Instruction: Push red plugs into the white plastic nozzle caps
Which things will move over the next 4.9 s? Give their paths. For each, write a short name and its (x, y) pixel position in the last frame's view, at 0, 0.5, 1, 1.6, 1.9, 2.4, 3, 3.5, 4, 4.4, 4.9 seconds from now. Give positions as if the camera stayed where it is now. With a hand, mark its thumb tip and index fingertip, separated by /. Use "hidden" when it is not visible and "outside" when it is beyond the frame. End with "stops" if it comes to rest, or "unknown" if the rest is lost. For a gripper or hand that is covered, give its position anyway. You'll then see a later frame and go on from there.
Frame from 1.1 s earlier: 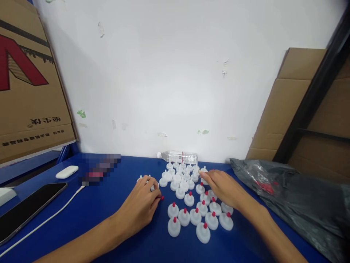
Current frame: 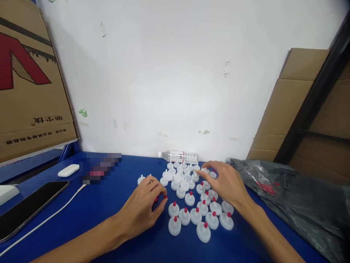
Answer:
white nozzle cap: (196, 176) (182, 181) (177, 191) (177, 192) (176, 196) (170, 199) (171, 198) (174, 198) (177, 193) (177, 191) (174, 200)
left hand: (165, 197)/(166, 198) (164, 192)/(167, 193) (169, 200)/(173, 198) (168, 199)/(173, 198) (168, 201)/(172, 199) (165, 193)/(162, 205) (166, 189)/(166, 199) (170, 194)/(170, 198) (171, 193)/(170, 200) (169, 193)/(172, 189) (164, 199)/(164, 211)
right hand: (201, 170)/(203, 168) (185, 187)/(177, 171) (178, 197)/(168, 184) (179, 196)/(166, 184) (180, 197)/(164, 184) (170, 203)/(161, 191) (172, 204)/(164, 191) (171, 203)/(166, 191) (172, 201)/(168, 186) (173, 202)/(174, 187) (169, 210)/(169, 193)

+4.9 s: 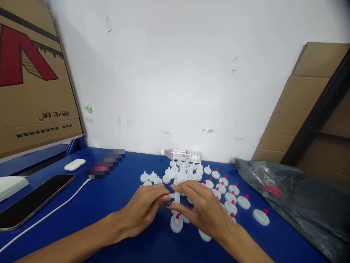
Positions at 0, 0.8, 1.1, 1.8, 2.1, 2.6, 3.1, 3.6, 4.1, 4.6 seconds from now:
white nozzle cap: (177, 197) (175, 200) (174, 200) (171, 193) (172, 199) (173, 195) (173, 195) (172, 195) (174, 196) (180, 186)
small red plug: (168, 196) hidden hidden (172, 206) (172, 211) (172, 204) hidden hidden hidden hidden
left hand: (167, 196)/(166, 208) (166, 197)/(164, 210) (168, 198)/(164, 212) (177, 212)/(178, 184) (175, 220)/(179, 186) (177, 207)/(181, 181) (175, 206)/(180, 188) (175, 204)/(180, 190) (168, 193)/(166, 196) (161, 178)/(151, 197)
right hand: (171, 207)/(172, 190) (171, 209)/(170, 192) (172, 205)/(168, 193) (164, 225)/(161, 187) (162, 231)/(161, 199) (162, 230)/(162, 194) (167, 213)/(163, 189) (166, 210)/(162, 192) (171, 204)/(168, 193) (183, 189)/(178, 184)

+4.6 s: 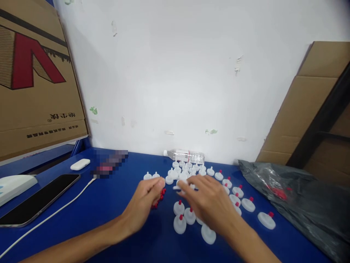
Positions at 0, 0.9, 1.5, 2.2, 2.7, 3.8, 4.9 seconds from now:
white nozzle cap: (183, 187) (193, 182) (191, 183) (183, 190) (182, 193) (211, 172) hidden
small red plug: hidden (168, 194) (165, 195) (170, 192) (175, 189) (210, 168) hidden
left hand: (164, 178)/(154, 197) (160, 195)/(164, 196) (164, 189)/(165, 194) (175, 188)/(175, 190) (173, 188)/(174, 189) (168, 195)/(171, 197) (165, 196)/(169, 197)
right hand: (186, 190)/(181, 185) (192, 184)/(190, 177) (190, 186)/(187, 179) (182, 198)/(177, 181) (180, 199)/(174, 182) (209, 168)/(211, 168) (197, 180)/(192, 183)

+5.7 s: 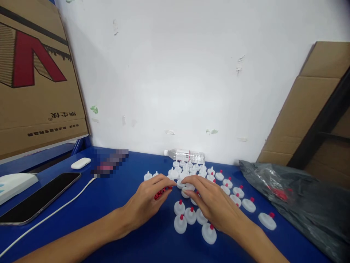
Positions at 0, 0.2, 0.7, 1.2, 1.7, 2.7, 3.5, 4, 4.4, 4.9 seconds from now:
white nozzle cap: (187, 189) (186, 191) (185, 193) (181, 196) (198, 180) hidden hidden hidden hidden hidden
white nozzle cap: hidden hidden hidden hidden hidden (196, 183) (193, 193) (185, 190) (184, 190) (180, 192)
left hand: (169, 190)/(178, 186) (171, 193)/(178, 190) (172, 192)/(176, 194) (173, 194)/(169, 205) (173, 205)/(188, 191) (165, 191)/(168, 193) (166, 189)/(177, 187) (172, 193)/(180, 189) (171, 189)/(177, 194) (171, 189)/(174, 196)
right hand: (188, 192)/(181, 185) (185, 200)/(180, 184) (182, 201)/(179, 190) (178, 204)/(178, 205) (199, 177)/(197, 184) (196, 182)/(203, 198) (187, 195)/(186, 190) (186, 199)/(180, 183) (184, 197)/(181, 190) (181, 199)/(175, 200)

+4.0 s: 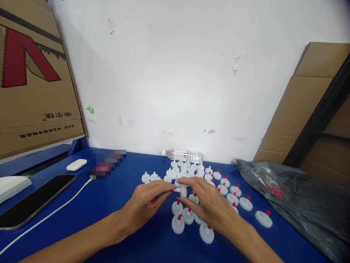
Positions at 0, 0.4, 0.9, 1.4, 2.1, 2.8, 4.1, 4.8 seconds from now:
white nozzle cap: hidden hidden hidden (152, 180) (177, 189) (183, 185) (182, 190) (182, 193)
small red plug: hidden hidden hidden hidden hidden (163, 187) (172, 190) (172, 191)
left hand: (170, 194)/(177, 189) (169, 190)/(175, 194) (169, 189)/(172, 196) (154, 174)/(150, 178) (169, 187)/(170, 188) (160, 186)/(163, 190) (170, 192)/(176, 190) (170, 190)/(175, 193)
right hand: (183, 199)/(178, 183) (182, 198)/(179, 190) (179, 199)/(172, 200) (182, 194)/(178, 198) (175, 201)/(173, 177) (184, 191)/(181, 179) (182, 195)/(177, 182) (181, 198)/(174, 188)

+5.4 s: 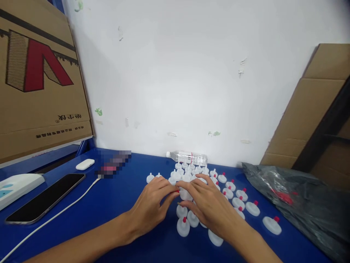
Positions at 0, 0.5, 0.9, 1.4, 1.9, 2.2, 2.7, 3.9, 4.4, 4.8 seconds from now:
white nozzle cap: (185, 193) (188, 186) (189, 194) (189, 200) (189, 200) (189, 200) (189, 200) (189, 200) hidden hidden
white nozzle cap: hidden hidden (158, 180) (159, 181) (181, 186) (187, 185) (188, 185) (187, 189) (184, 192) (183, 196)
small red plug: (178, 190) hidden hidden hidden hidden hidden hidden (187, 196) hidden hidden
small red plug: hidden hidden hidden hidden hidden hidden (165, 195) (176, 192) (174, 190) (175, 195)
left hand: (175, 191)/(180, 193) (172, 193)/(184, 190) (161, 179)/(166, 179) (164, 181)/(166, 182) (173, 187)/(176, 186) (174, 191)/(178, 180) (163, 194)/(164, 194) (175, 194)/(178, 194) (176, 192)/(179, 189) (175, 194)/(176, 202)
right hand: (182, 200)/(176, 188) (191, 188)/(184, 185) (186, 199)/(177, 195) (189, 194)/(186, 198) (185, 199)/(181, 181) (189, 192)/(183, 178) (190, 191)/(184, 177) (192, 191)/(182, 181) (187, 197)/(178, 186) (187, 201)/(178, 188)

